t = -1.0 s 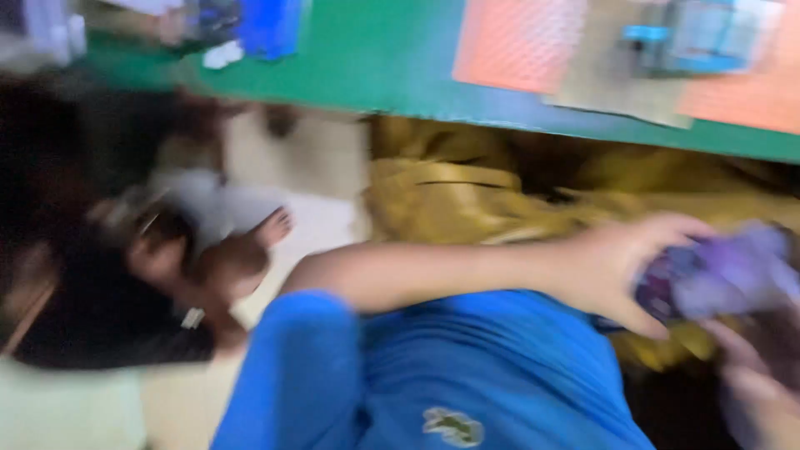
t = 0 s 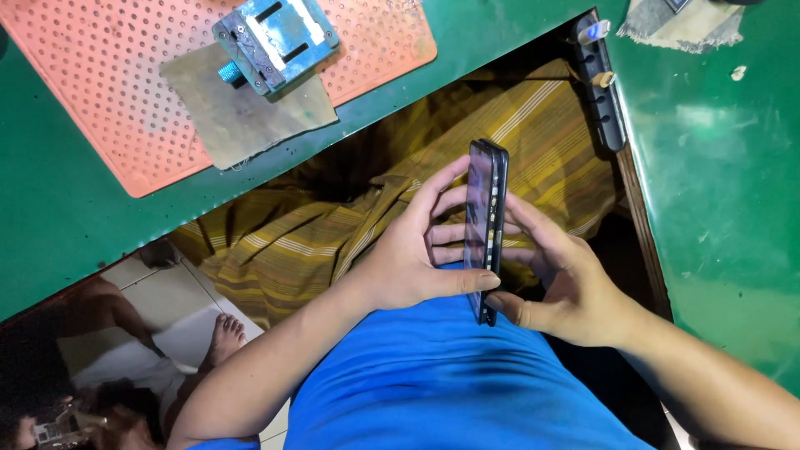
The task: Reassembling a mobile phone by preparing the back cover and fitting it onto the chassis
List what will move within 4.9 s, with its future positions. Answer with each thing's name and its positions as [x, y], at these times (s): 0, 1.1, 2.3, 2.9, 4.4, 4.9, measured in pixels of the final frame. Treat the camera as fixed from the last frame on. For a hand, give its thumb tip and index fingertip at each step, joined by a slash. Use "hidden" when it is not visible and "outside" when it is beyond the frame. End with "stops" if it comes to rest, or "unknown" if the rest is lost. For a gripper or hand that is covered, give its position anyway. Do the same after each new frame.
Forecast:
black phone chassis with screen: [480, 231] [471, 229] [467, 238] [466, 240] [465, 219] [480, 216]
dark phone back cover: [499, 233] [494, 232] [506, 224] [506, 224] hidden [720, 139]
left hand: [481, 290]/[468, 161] [474, 274]/[478, 171] [495, 291]/[497, 196] [496, 294]/[491, 193] [455, 273]/[474, 182] [471, 273]/[474, 179]
right hand: [497, 308]/[495, 197] [492, 316]/[520, 186] [469, 413]/[519, 399] [460, 397]/[515, 386] unknown

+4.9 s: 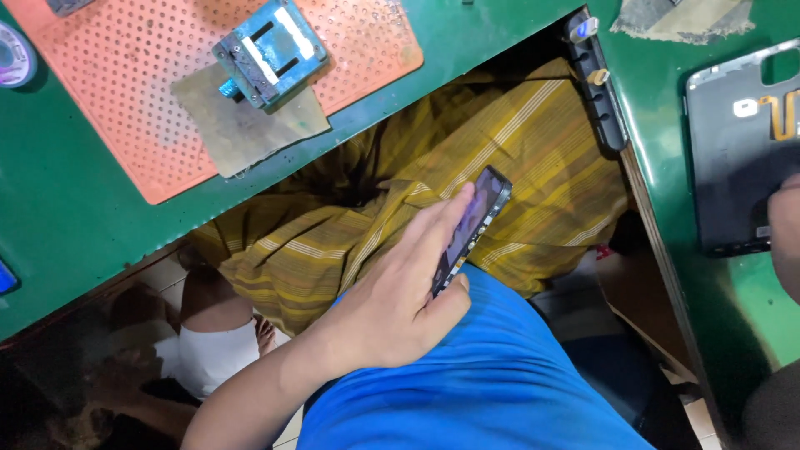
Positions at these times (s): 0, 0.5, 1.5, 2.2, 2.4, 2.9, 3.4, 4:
black phone chassis with screen: [471, 231] [506, 241] [460, 270] [457, 263] [457, 260] [456, 262] [472, 254] [471, 250]
dark phone back cover: [752, 150] [721, 167] stops
blue circuit board holder: [270, 54] [270, 54] [270, 54] [256, 88] [179, 99] [106, 142] [123, 117] [123, 117]
left hand: [460, 288]/[468, 193] [478, 296]/[492, 203] [381, 282]/[398, 205] [278, 133]/[186, 40] [184, 134]/[79, 59] [116, 183]/[68, 199] [467, 275]/[469, 249] [469, 268]/[472, 246]
right hand: [782, 193]/[758, 189] [751, 227]/[780, 190] [531, 273]/[533, 253] [524, 265]/[528, 252] [527, 260]/[532, 251] [521, 268]/[530, 251] [522, 268]/[525, 248] [522, 266]/[518, 246]

